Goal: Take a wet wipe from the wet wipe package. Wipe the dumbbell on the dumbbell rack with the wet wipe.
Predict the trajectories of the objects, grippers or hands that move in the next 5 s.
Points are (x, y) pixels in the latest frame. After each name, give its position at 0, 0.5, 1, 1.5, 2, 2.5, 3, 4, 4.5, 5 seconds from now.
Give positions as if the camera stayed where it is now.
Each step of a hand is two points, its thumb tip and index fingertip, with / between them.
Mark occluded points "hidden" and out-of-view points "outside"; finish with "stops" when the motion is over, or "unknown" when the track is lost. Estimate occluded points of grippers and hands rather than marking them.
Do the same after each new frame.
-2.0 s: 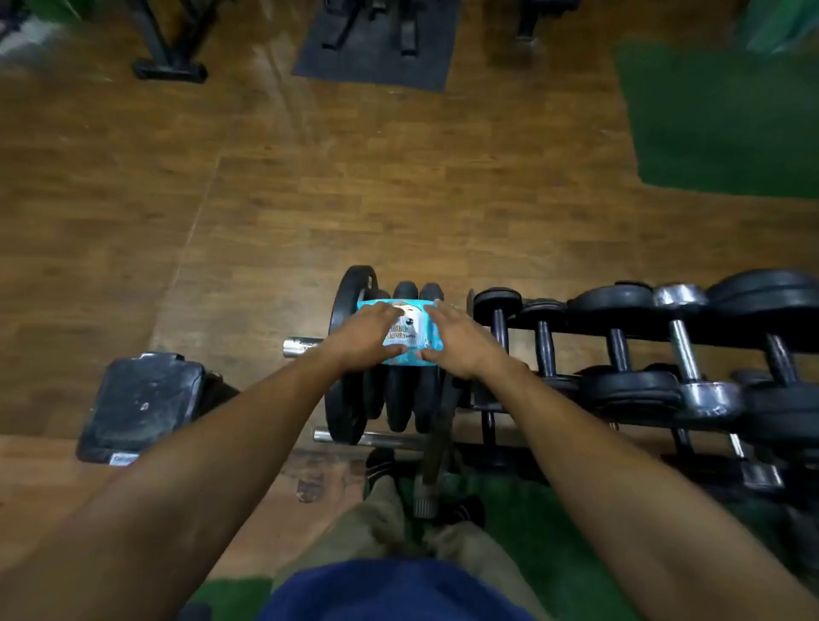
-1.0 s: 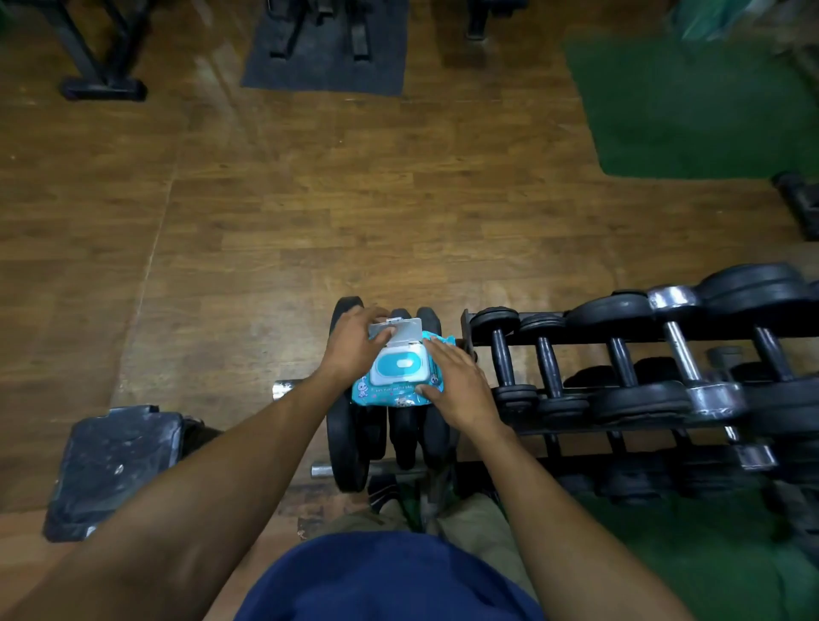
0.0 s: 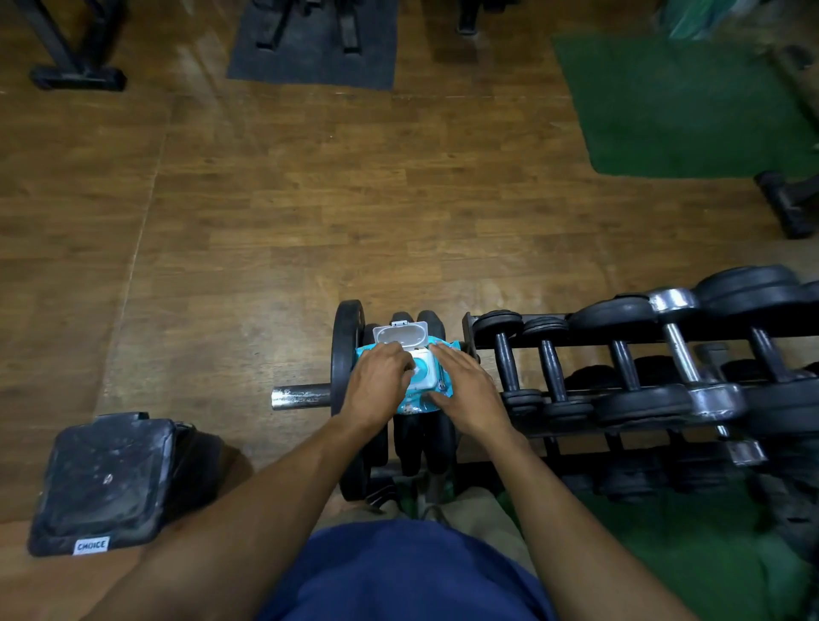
white wet wipe: hidden hidden hidden (420, 357) (400, 353) (459, 340) (539, 345) (519, 360) (511, 359) (504, 336)
left hand: (407, 368)/(404, 372) (404, 364)/(402, 368) (408, 366)/(410, 366) (406, 352)/(405, 357) (377, 334)/(380, 339) (444, 319)/(439, 317) (523, 348)/(523, 347) (528, 393)/(501, 401) stops
right hand: (428, 394)/(434, 343) (427, 393)/(435, 341) (425, 393)/(434, 341) (425, 391)/(434, 346) (423, 394)/(431, 341) (480, 355)/(474, 338) (541, 347)/(539, 341) (527, 376)/(510, 379) (531, 379)/(503, 378) (530, 358)/(495, 342)

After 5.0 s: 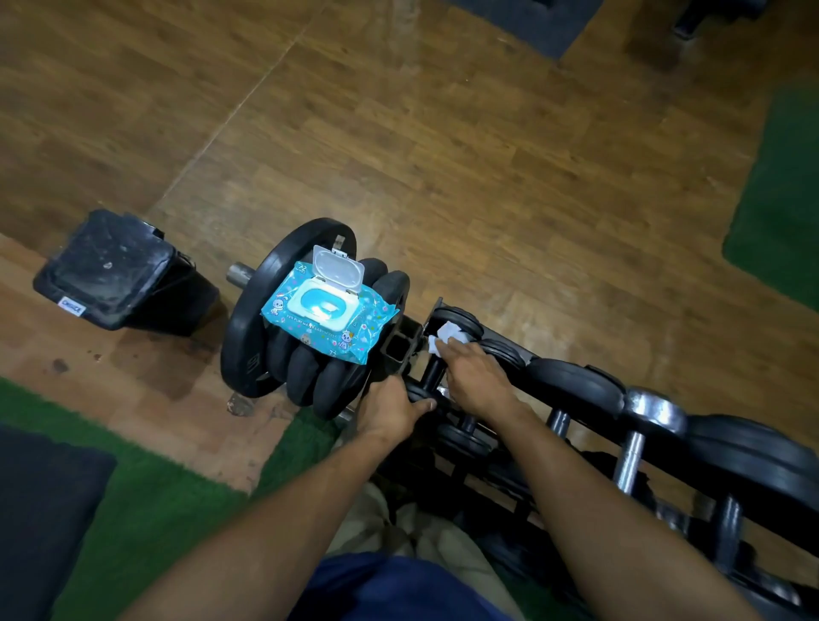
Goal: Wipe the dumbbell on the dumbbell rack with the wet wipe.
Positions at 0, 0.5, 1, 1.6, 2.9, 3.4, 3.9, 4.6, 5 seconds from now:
white wet wipe: (448, 337) (457, 343) (457, 362) (443, 383) (422, 343) (420, 357) (441, 382) stops
right hand: (457, 373)/(438, 338) (446, 354)/(463, 336) (455, 361)/(450, 355) (450, 386)/(437, 380) (431, 357)/(422, 349) (429, 378)/(418, 383) (449, 401)/(433, 400) (456, 388)/(440, 373) (446, 391)/(436, 382)

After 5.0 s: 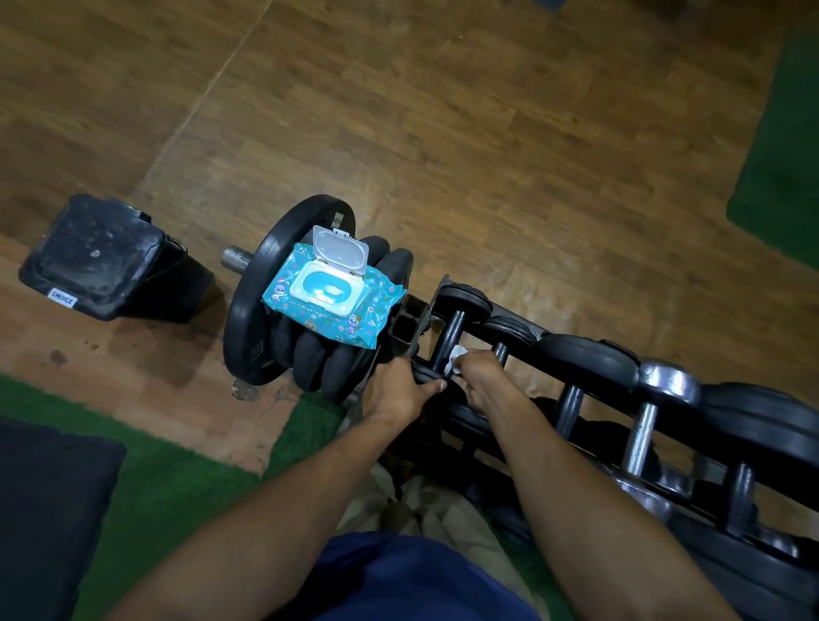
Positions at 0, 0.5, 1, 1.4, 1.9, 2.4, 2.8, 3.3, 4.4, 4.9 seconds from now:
white wet wipe: (456, 359) (465, 343) (469, 334) (454, 356) (436, 357) (471, 367) (489, 375) (483, 377) (507, 359) (509, 382)
left hand: (445, 382)/(417, 373) (446, 381)/(415, 370) (446, 381)/(415, 370) (445, 382)/(415, 371) (442, 385)/(416, 371) (439, 395)/(405, 360) (482, 427)/(452, 388) (496, 444)/(460, 399) (495, 459)/(475, 399) (493, 461)/(474, 398)
right hand: (456, 370)/(447, 362) (463, 346)/(460, 335) (461, 351)/(460, 325) (451, 372)/(449, 372) (438, 361)/(426, 357) (477, 364)/(469, 363) (495, 385)/(491, 370) (499, 398)/(480, 398) (518, 389)/(509, 361) (518, 393)/(504, 388)

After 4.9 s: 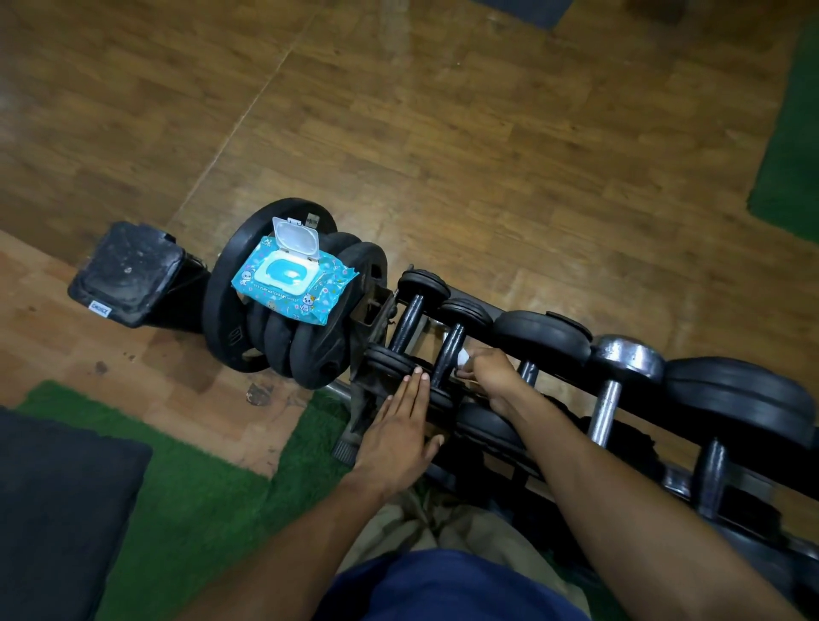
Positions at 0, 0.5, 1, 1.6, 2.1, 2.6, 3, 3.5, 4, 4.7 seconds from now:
white wet wipe: (463, 360) (454, 378) (450, 386) (439, 323) (432, 349) (425, 373) (437, 371) (451, 385) (470, 342) (516, 399)
left hand: (441, 432)/(422, 371) (438, 431)/(421, 370) (434, 434)/(421, 371) (432, 432)/(417, 372) (432, 440)/(414, 377) (430, 453)/(414, 383) (428, 449)/(412, 382) (431, 450)/(415, 383) (437, 447)/(415, 382) (547, 442)/(491, 386)
right hand: (470, 369)/(461, 366) (467, 385)/(453, 381) (461, 399)/(447, 397) (463, 338)/(454, 342) (435, 349)/(446, 349) (425, 375)/(435, 377) (438, 372)/(438, 375) (457, 386)/(454, 390) (465, 349)/(468, 340) (531, 405)/(516, 397)

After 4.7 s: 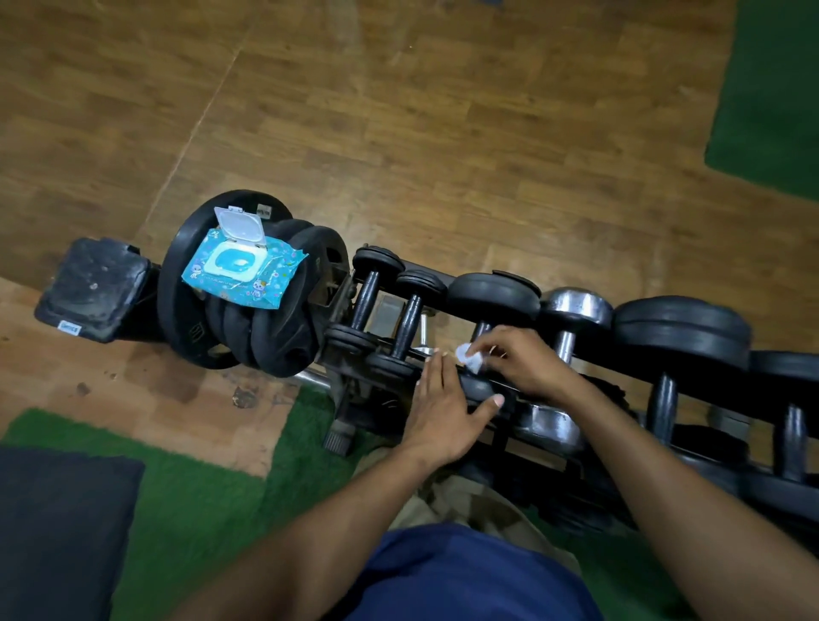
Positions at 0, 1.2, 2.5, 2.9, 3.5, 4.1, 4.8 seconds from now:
white wet wipe: (470, 357) (492, 335) (494, 344) (491, 327) (459, 335) (496, 352) (549, 374)
left hand: (497, 392)/(444, 347) (494, 393)/(438, 342) (494, 395)/(439, 343) (496, 395)/(441, 344) (491, 393)/(427, 350) (490, 393)/(426, 346) (509, 412)/(449, 368)
right hand: (484, 362)/(469, 356) (494, 336)/(494, 349) (493, 356)/(492, 342) (496, 331)/(487, 333) (459, 330)/(474, 333) (459, 359)/(461, 370) (563, 373)/(549, 380)

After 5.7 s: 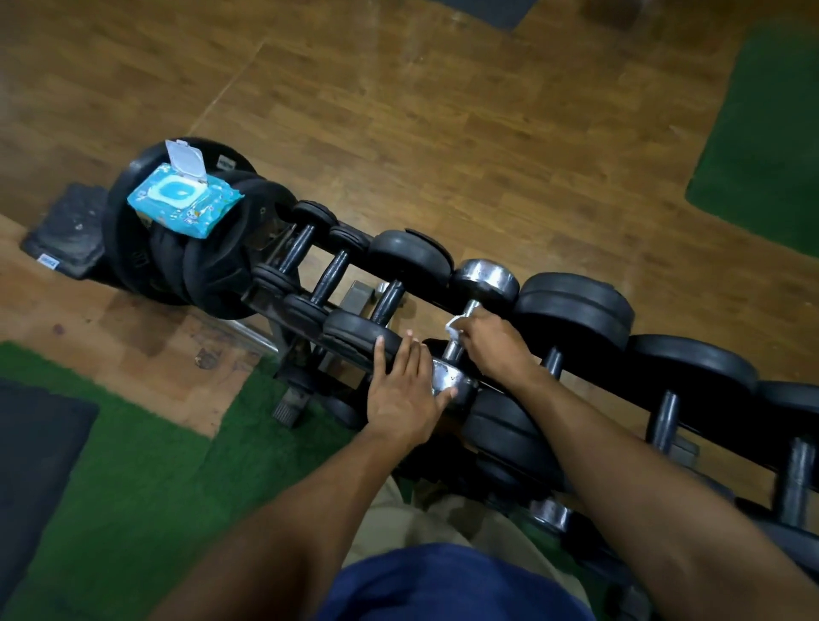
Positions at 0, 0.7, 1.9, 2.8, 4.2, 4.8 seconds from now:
white wet wipe: (456, 325) (467, 306) (462, 360) (463, 301) (473, 361) (525, 356)
left hand: (452, 381)/(421, 338) (453, 383)/(422, 338) (453, 383)/(422, 338) (452, 383)/(422, 337) (454, 386)/(422, 341) (500, 410)/(470, 365)
right hand: (460, 337)/(452, 334) (479, 328)/(471, 317) (468, 368)/(459, 372) (476, 311)/(470, 308) (484, 363)/(491, 376) (529, 360)/(522, 354)

